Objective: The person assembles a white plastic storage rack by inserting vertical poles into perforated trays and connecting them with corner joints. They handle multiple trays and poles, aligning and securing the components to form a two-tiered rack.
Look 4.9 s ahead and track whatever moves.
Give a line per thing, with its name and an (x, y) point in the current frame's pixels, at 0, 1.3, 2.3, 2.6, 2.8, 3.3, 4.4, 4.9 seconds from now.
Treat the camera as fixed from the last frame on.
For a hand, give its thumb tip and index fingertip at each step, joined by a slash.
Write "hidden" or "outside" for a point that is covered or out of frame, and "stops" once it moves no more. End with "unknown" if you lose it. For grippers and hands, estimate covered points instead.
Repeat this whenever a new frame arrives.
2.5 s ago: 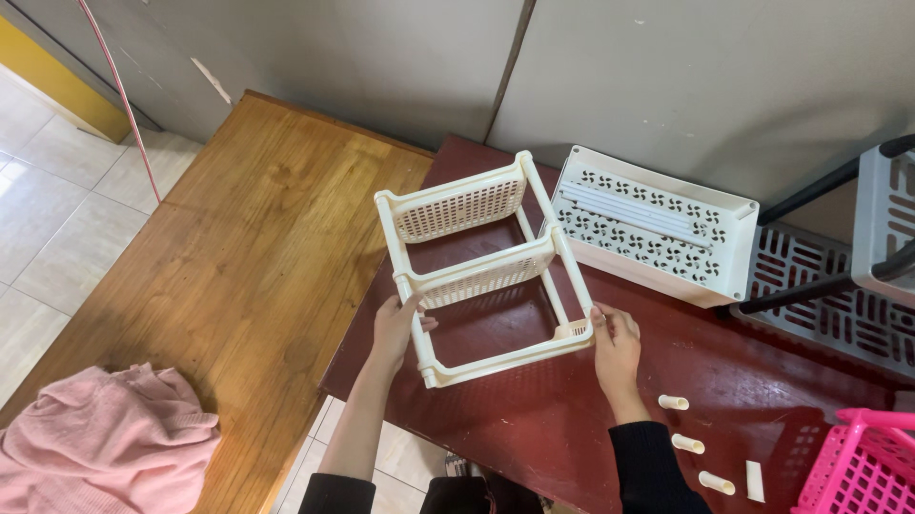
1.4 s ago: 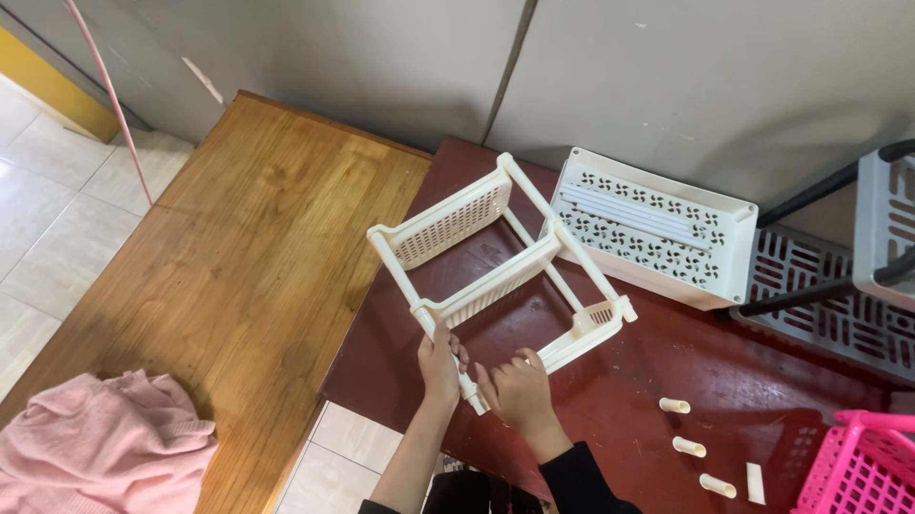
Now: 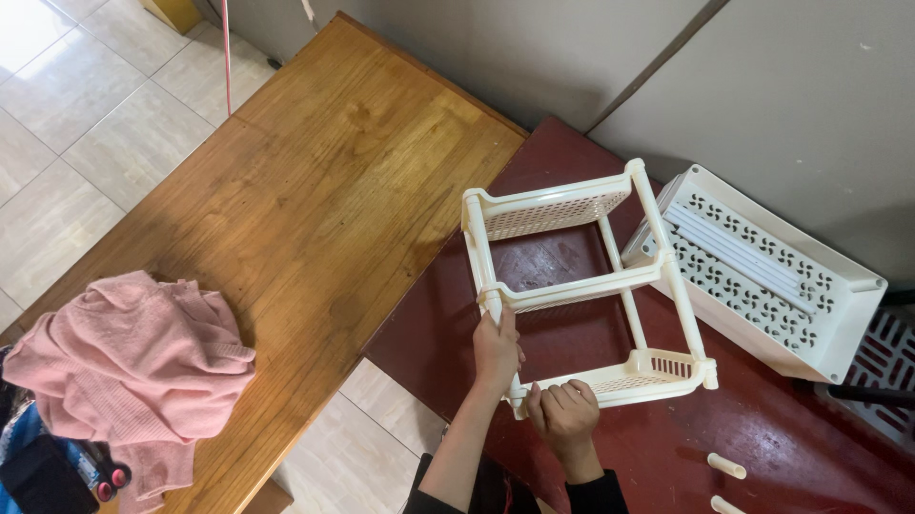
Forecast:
cream plastic tiered storage rack: (583, 290) (586, 292) (580, 304) (590, 304) (598, 310) (607, 310) (580, 300) (581, 298)
left hand: (508, 306)/(515, 323) (535, 371)/(534, 367) (542, 403)/(535, 402) (555, 402)/(549, 400) (564, 408)/(557, 404) (590, 414)/(590, 410) (581, 417)/(578, 414) (591, 416)/(584, 412)
right hand: (535, 381)/(542, 405) (561, 384)/(565, 401) (583, 406)/(579, 422) (596, 409)/(592, 423) (609, 413)/(602, 425) (635, 415)/(653, 412) (641, 403)/(673, 381) (580, 448)/(603, 428)

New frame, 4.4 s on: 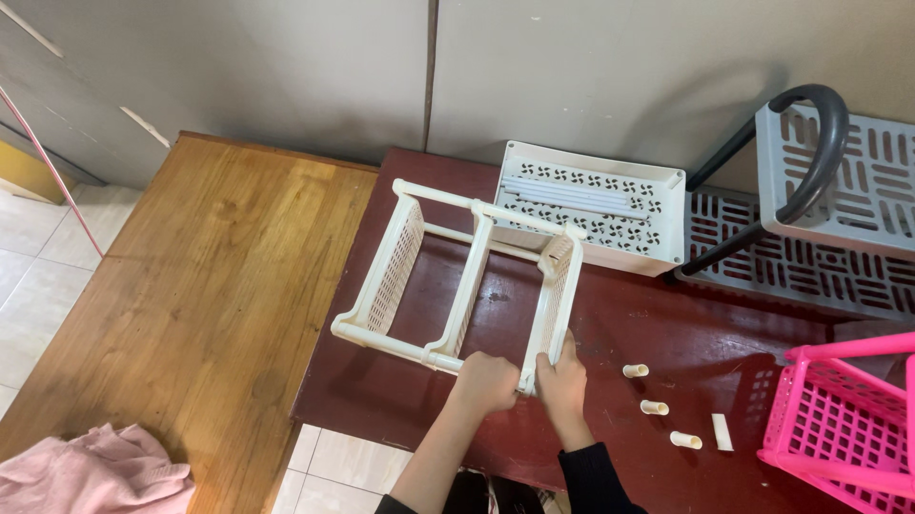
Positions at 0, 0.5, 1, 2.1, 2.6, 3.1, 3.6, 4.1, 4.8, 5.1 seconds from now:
cream plastic tiered storage rack: (465, 288) (468, 287) (469, 285) (470, 286) (458, 290) (453, 300) (451, 305) (448, 308) (437, 309) (433, 303)
left hand: (504, 390)/(501, 388) (516, 386)/(508, 384) (510, 385)/(504, 383) (507, 377)/(502, 377) (509, 389)/(501, 388) (507, 393)/(497, 392) (520, 391)/(526, 374) (463, 409)/(479, 395) (475, 403)/(490, 383) (465, 398)/(474, 376)
right hand: (545, 355)/(566, 325) (480, 411)/(490, 384) (481, 404)/(494, 374) (520, 353)/(570, 324) (543, 347)/(570, 298) (549, 354)/(567, 299) (543, 352)/(565, 300) (542, 352)/(563, 301) (533, 352)/(553, 299) (521, 344)/(548, 299)

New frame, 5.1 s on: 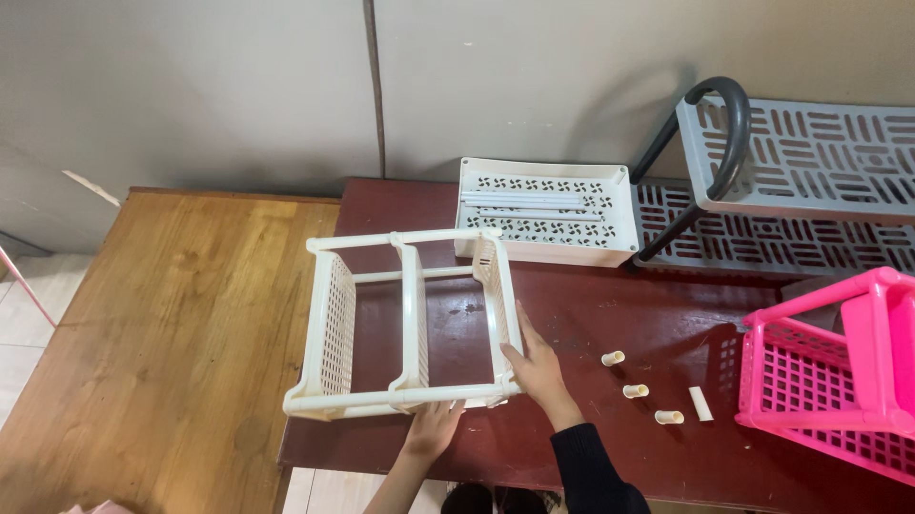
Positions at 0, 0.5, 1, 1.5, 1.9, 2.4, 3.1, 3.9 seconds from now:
cream plastic tiered storage rack: (412, 321) (398, 324) (405, 316) (431, 298) (433, 285) (445, 274) (439, 294) (447, 299)
left hand: (457, 411)/(463, 388) (437, 422)/(431, 407) (464, 387)/(463, 371) (488, 349)/(486, 359) (467, 327)/(463, 333) (490, 315)/(485, 329) (469, 384)/(464, 368) (444, 387)/(438, 401)
right hand: (502, 346)/(520, 298) (452, 447)/(469, 399) (484, 408)/(479, 369) (505, 391)/(501, 351) (536, 380)/(537, 346) (527, 365)/(535, 336) (531, 363)/(542, 334) (547, 286)/(581, 256)

